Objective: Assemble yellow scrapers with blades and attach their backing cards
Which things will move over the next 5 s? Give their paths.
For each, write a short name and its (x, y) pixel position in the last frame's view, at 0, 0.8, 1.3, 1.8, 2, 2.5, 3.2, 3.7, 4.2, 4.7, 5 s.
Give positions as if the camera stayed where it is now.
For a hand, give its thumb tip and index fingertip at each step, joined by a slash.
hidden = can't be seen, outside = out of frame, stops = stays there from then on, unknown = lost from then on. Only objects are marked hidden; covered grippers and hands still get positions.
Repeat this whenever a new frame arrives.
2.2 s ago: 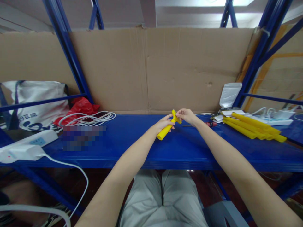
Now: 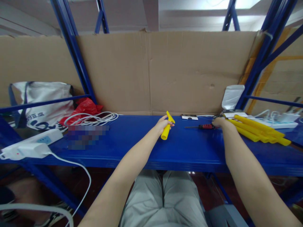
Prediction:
red and black screwdriver: (203, 127) (192, 126) (193, 118) (195, 110) (194, 110) (195, 111) (194, 111) (190, 111) stops
right hand: (210, 122)/(209, 123) (196, 127)/(199, 126) (199, 113)/(204, 117) (205, 102)/(209, 108) (203, 102)/(208, 109) (203, 102)/(208, 108) (202, 102)/(206, 108) (200, 102)/(198, 107) (200, 106)/(201, 109) stops

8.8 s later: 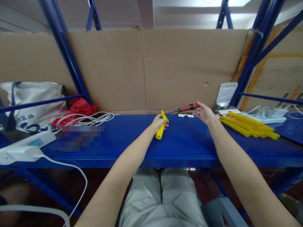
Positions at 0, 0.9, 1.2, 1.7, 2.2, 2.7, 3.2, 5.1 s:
red and black screwdriver: (183, 109) (183, 110) (182, 108) (182, 108) (182, 108) (182, 108) (182, 108) (195, 122)
right hand: (196, 100)/(198, 106) (196, 99)/(197, 105) (197, 99)/(197, 105) (196, 99)/(198, 106) (196, 99)/(198, 106) (194, 100)/(197, 105) (195, 100)/(198, 106) (206, 120)/(208, 119)

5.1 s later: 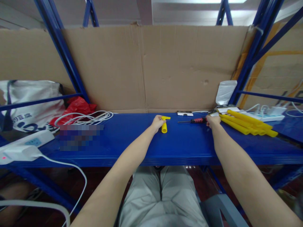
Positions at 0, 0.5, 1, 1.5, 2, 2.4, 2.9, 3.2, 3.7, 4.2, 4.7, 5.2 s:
yellow T-shaped scraper: (164, 124) (163, 124) (163, 124) (163, 124) (163, 124) (164, 124) (161, 123) (154, 118) (150, 114) (163, 116) (173, 123) (177, 121)
black and white backing card: (185, 113) (185, 113) (185, 113) (184, 115) (184, 115) (184, 107) (177, 105) (174, 109) (167, 113) (166, 113) (166, 111) (167, 109)
left hand: (166, 122)/(163, 116) (159, 119)/(161, 119) (161, 123)/(161, 122) (161, 123)/(161, 122) (161, 123)/(161, 122) (167, 122)/(162, 124) (164, 121)/(164, 121) (156, 114)/(157, 114) (149, 110)/(150, 111) (162, 111)/(162, 109) (168, 112)/(167, 112) (156, 103)/(165, 108)
right hand: (205, 118)/(208, 118) (196, 110)/(194, 111) unknown

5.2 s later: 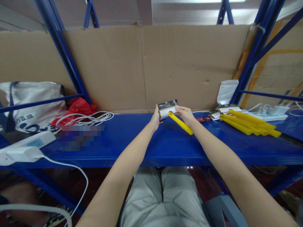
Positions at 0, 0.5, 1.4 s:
black and white backing card: (168, 109) (166, 113) (165, 121)
left hand: (157, 103)/(166, 108) (164, 112)/(163, 111) (162, 118)/(162, 114)
right hand: (174, 107)/(174, 108) (173, 111)/(173, 109) (170, 116)/(173, 114)

